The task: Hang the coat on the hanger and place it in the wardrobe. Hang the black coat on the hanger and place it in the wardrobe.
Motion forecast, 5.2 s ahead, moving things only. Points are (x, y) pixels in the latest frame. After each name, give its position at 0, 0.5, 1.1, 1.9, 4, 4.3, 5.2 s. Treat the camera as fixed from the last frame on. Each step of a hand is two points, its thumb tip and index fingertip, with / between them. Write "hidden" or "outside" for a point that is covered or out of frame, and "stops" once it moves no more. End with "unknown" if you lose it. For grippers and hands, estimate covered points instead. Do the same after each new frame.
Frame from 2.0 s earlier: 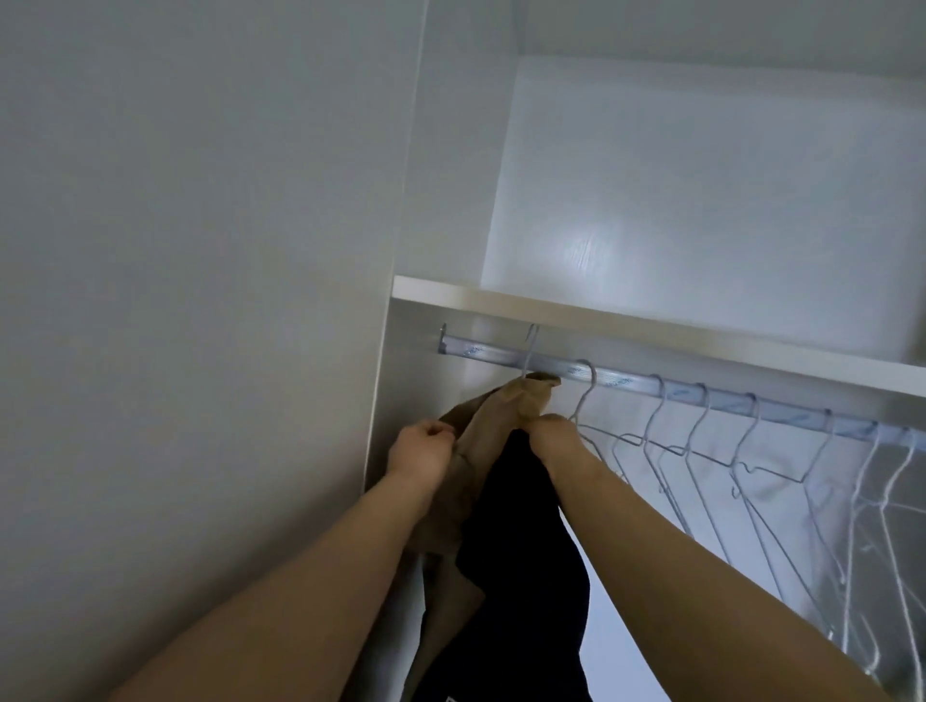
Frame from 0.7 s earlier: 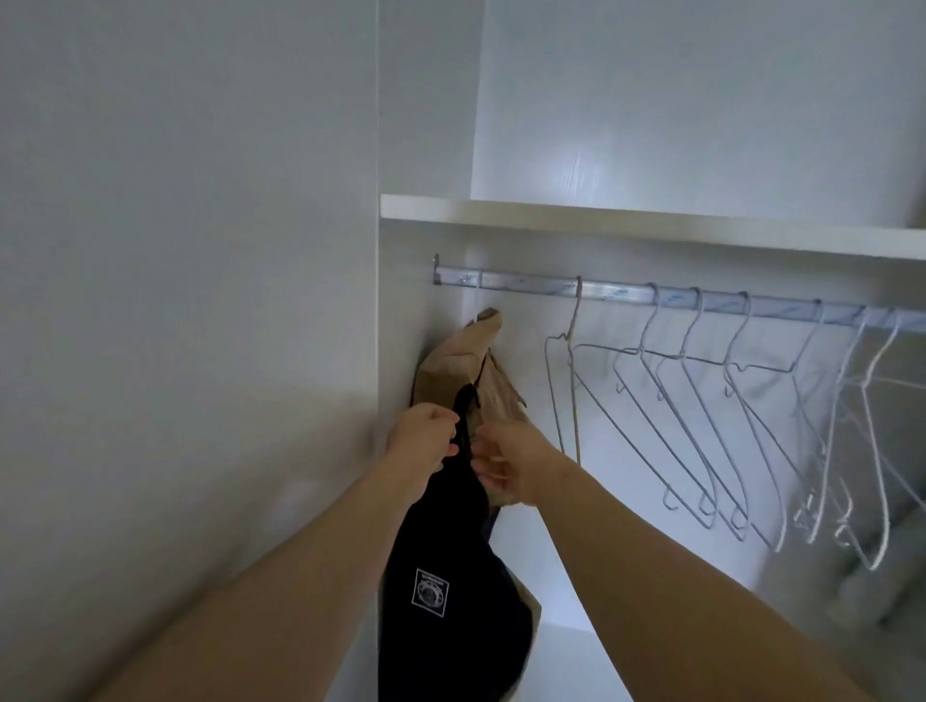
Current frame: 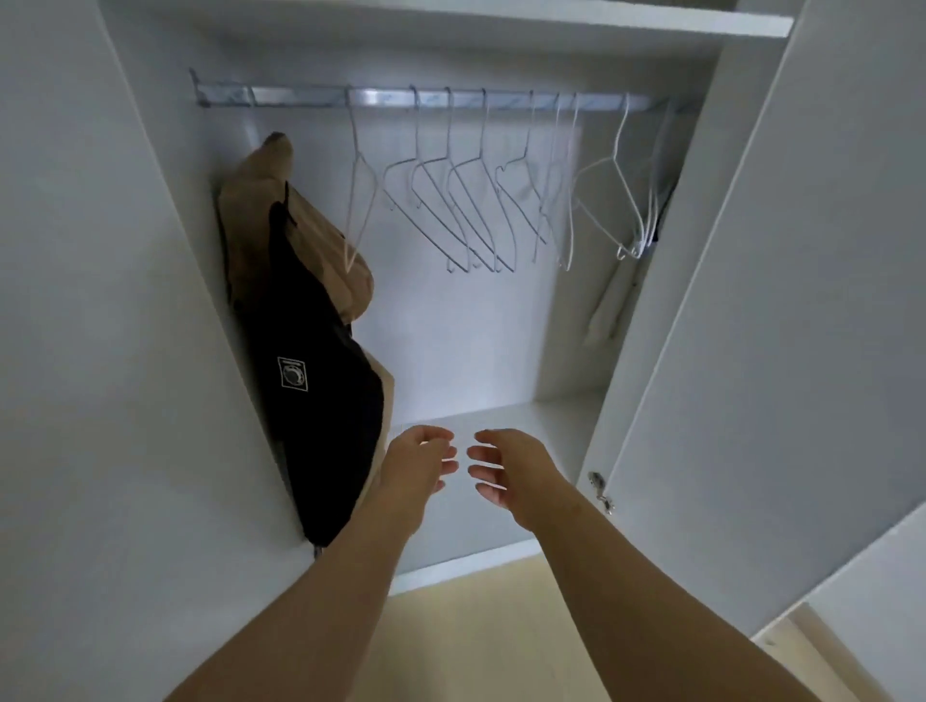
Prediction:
left hand: (439, 443)/(453, 438) outside unknown
right hand: (483, 438)/(472, 442) outside unknown

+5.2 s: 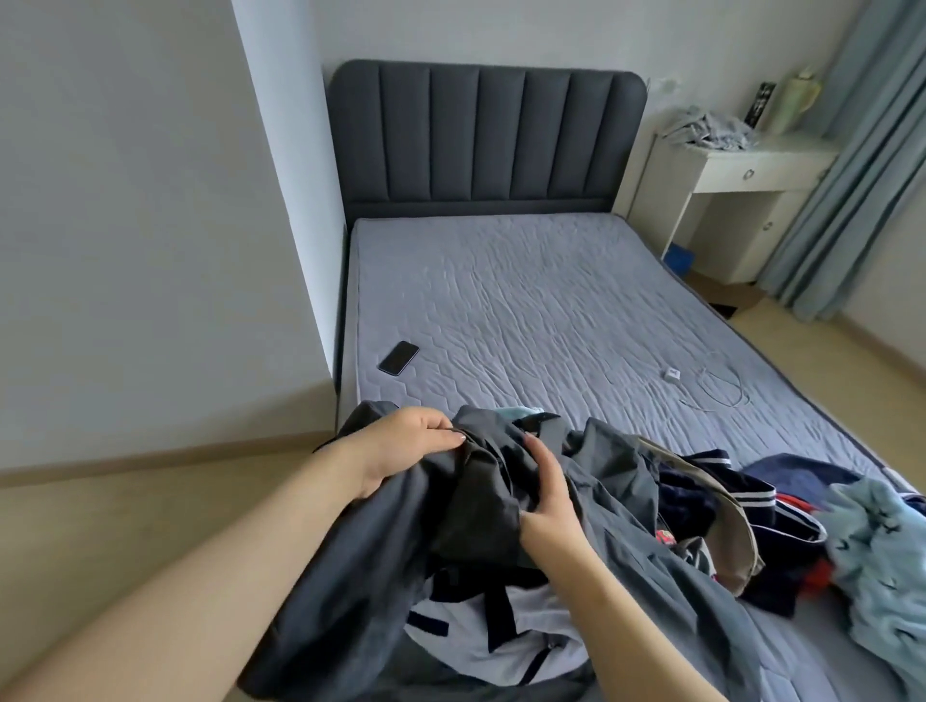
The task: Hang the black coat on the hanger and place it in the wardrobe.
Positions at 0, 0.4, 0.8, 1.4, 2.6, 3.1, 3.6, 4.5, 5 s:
dark gray-black coat: (492, 521) (502, 518) (492, 508) (529, 492) (389, 411) outside hidden hidden hidden
left hand: (466, 433)/(459, 449) (469, 505)/(480, 424) (406, 352)/(438, 344) (502, 517)/(503, 481) (231, 270)/(252, 269) outside unknown
right hand: (491, 492)/(513, 430) (543, 450)/(518, 456) (512, 501)/(504, 501) (602, 436)/(570, 457) (433, 315)/(419, 289) outside unknown

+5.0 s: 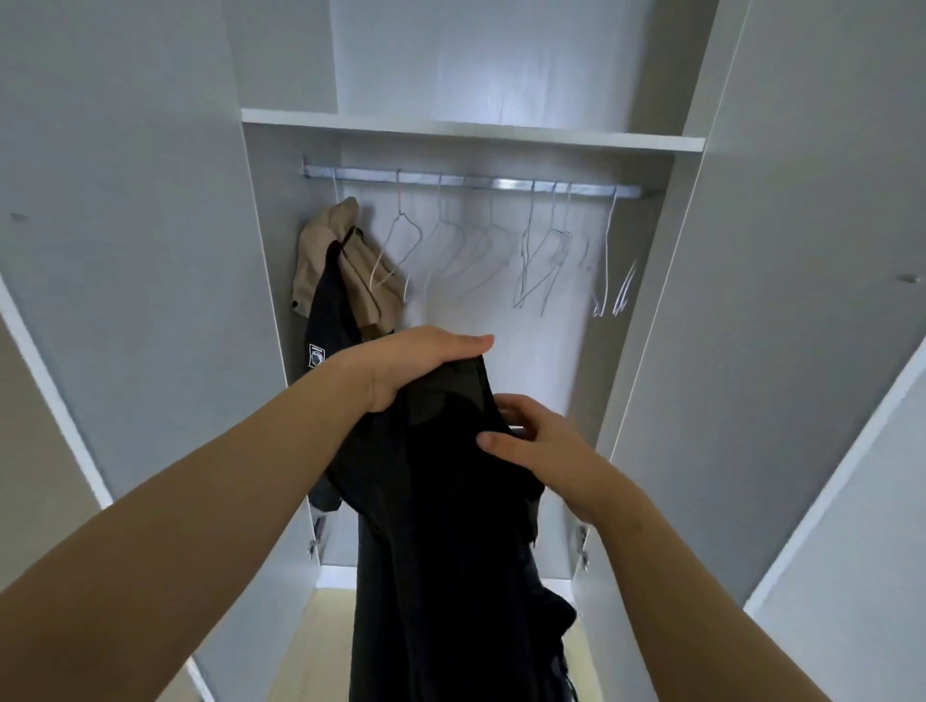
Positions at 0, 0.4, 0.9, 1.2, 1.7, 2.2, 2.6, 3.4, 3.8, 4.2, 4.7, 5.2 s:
dark gray-black coat: (441, 536) (398, 389) (407, 343) (396, 344) (377, 332) (326, 331) (331, 333) (383, 372) (418, 390) (388, 379) (358, 363) (337, 375)
pink hanger: (396, 246) (396, 246) (396, 246) (396, 246) (396, 246) (393, 242) (384, 232) (430, 292) (452, 308) (441, 301) (447, 316) (452, 345)
left hand: (495, 342)/(485, 380) (439, 313)/(438, 303) (359, 293)/(357, 289) (321, 300)/(308, 299) (339, 289)/(342, 292) (319, 245)/(324, 250) (327, 240)/(330, 250) (397, 257)/(396, 237) (433, 270)/(440, 274) (397, 246)/(384, 264) (378, 230)/(371, 227) (336, 207)/(331, 209)
right hand: (475, 426)/(477, 409) (470, 306)/(470, 328) (432, 260)/(437, 277) (412, 253)/(408, 270) (383, 260)/(380, 272) (367, 263)/(368, 267) (377, 248)/(369, 251) (453, 339)/(472, 345) (459, 317)/(460, 308) (445, 279)/(444, 278) (449, 271)/(445, 280) (468, 301)/(462, 320)

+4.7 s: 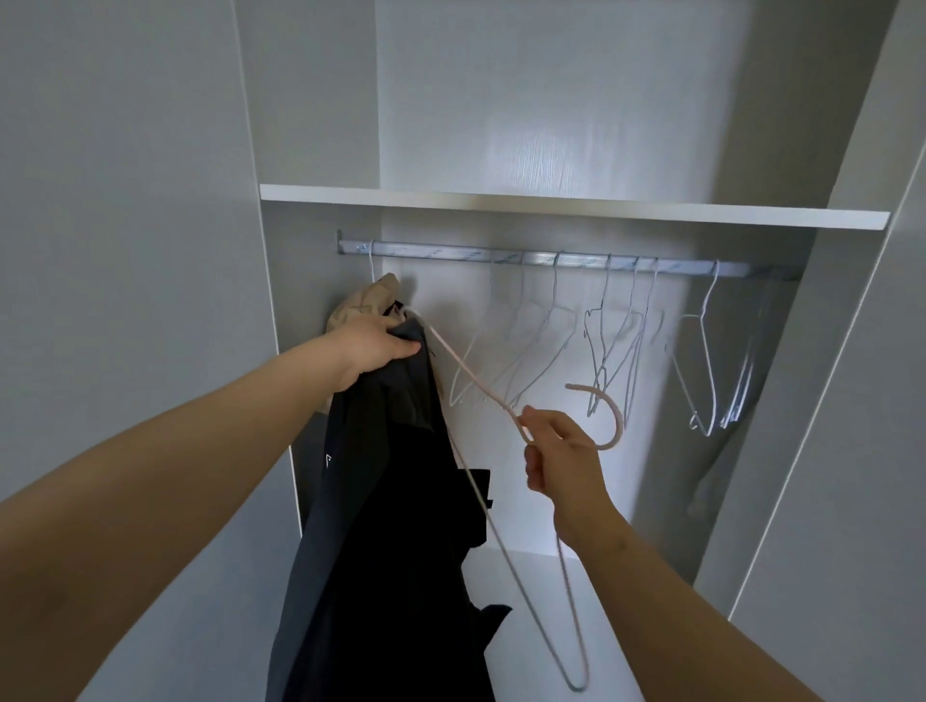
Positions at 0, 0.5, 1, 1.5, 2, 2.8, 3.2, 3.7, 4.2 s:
dark gray-black coat: (383, 536) (351, 553) (369, 550) (416, 576) (419, 568) (332, 506) (347, 532) (452, 551) (479, 528)
pink hanger: (514, 463) (519, 503) (461, 506) (492, 487) (518, 436) (428, 301) (395, 364) (504, 411) (503, 371)
left hand: (420, 341)/(410, 332) (365, 312)/(359, 310) (420, 330)/(422, 330) (407, 416)/(417, 402) (486, 389)/(479, 375) (383, 251)/(379, 241) (354, 305)/(333, 312) (491, 368)/(456, 372) (486, 337)/(456, 334)
right hand: (522, 409)/(517, 423) (547, 448)/(542, 483) (497, 446)/(499, 423) (492, 433)/(493, 439) (542, 390)/(559, 370) (501, 518)/(492, 533) (558, 421)/(551, 438) (573, 361)/(567, 373) (563, 390)/(583, 416)

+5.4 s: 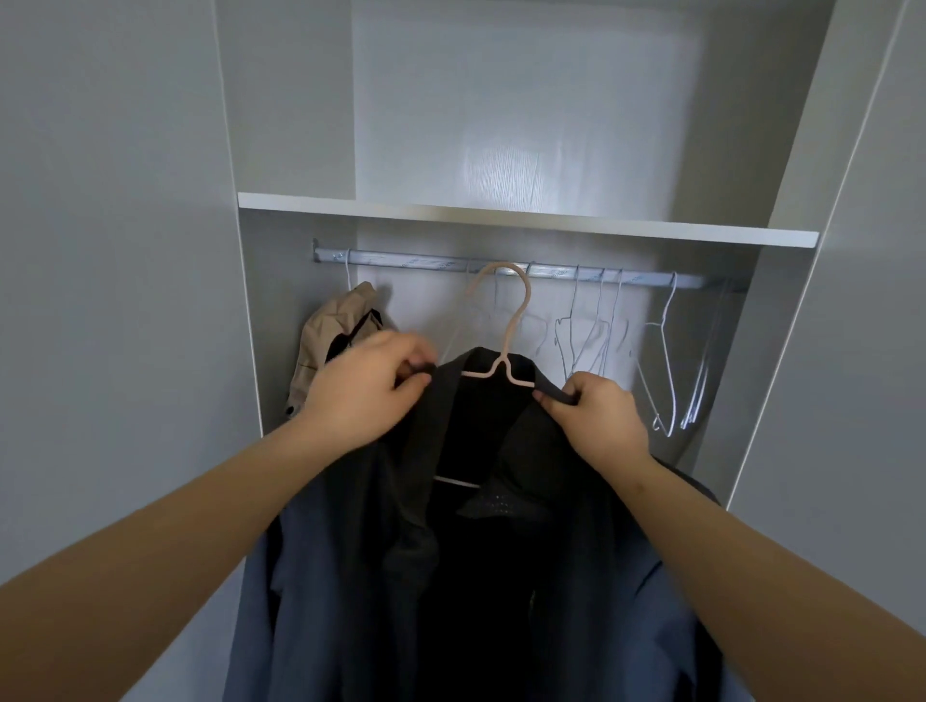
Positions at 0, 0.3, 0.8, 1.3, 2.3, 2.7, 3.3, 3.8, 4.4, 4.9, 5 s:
dark gray-black coat: (477, 550) (479, 549) (487, 582) (480, 581) (448, 490) (471, 469) (431, 431) (405, 449) (412, 477) (409, 440) (409, 440)
pink hanger: (499, 384) (501, 379) (520, 429) (441, 429) (424, 338) (425, 318) (407, 281) (397, 286) (401, 284) (401, 284) hidden
left hand: (423, 376)/(432, 364) (449, 375)/(439, 373) (464, 430)/(455, 420) (366, 434)/(371, 436) (363, 365)/(359, 359) (362, 344)/(357, 351) (362, 304)/(366, 301) (362, 318)/(365, 316) (361, 388)/(366, 384) (384, 660)/(390, 657) outside
right hand: (536, 384)/(566, 410) (527, 399)/(558, 414) (538, 444)/(544, 471) (449, 455)/(445, 465) (416, 359)/(421, 366) (420, 335)/(422, 341) (398, 295)/(400, 306) (388, 307)/(389, 317) (381, 386)/(386, 386) (431, 667)/(426, 675) outside

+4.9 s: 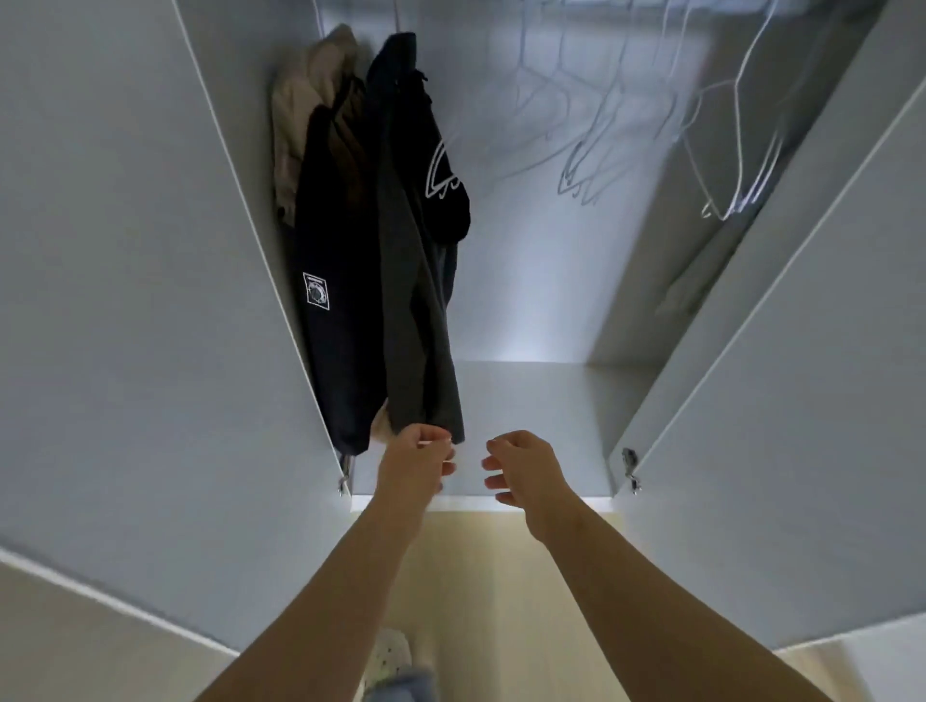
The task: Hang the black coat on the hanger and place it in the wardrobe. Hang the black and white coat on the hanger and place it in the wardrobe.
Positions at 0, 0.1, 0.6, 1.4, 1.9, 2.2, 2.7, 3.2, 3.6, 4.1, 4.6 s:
left hand: (445, 436)/(451, 433) (453, 487)/(462, 486) outside unknown
right hand: (490, 439)/(487, 445) (510, 507)/(506, 515) outside unknown

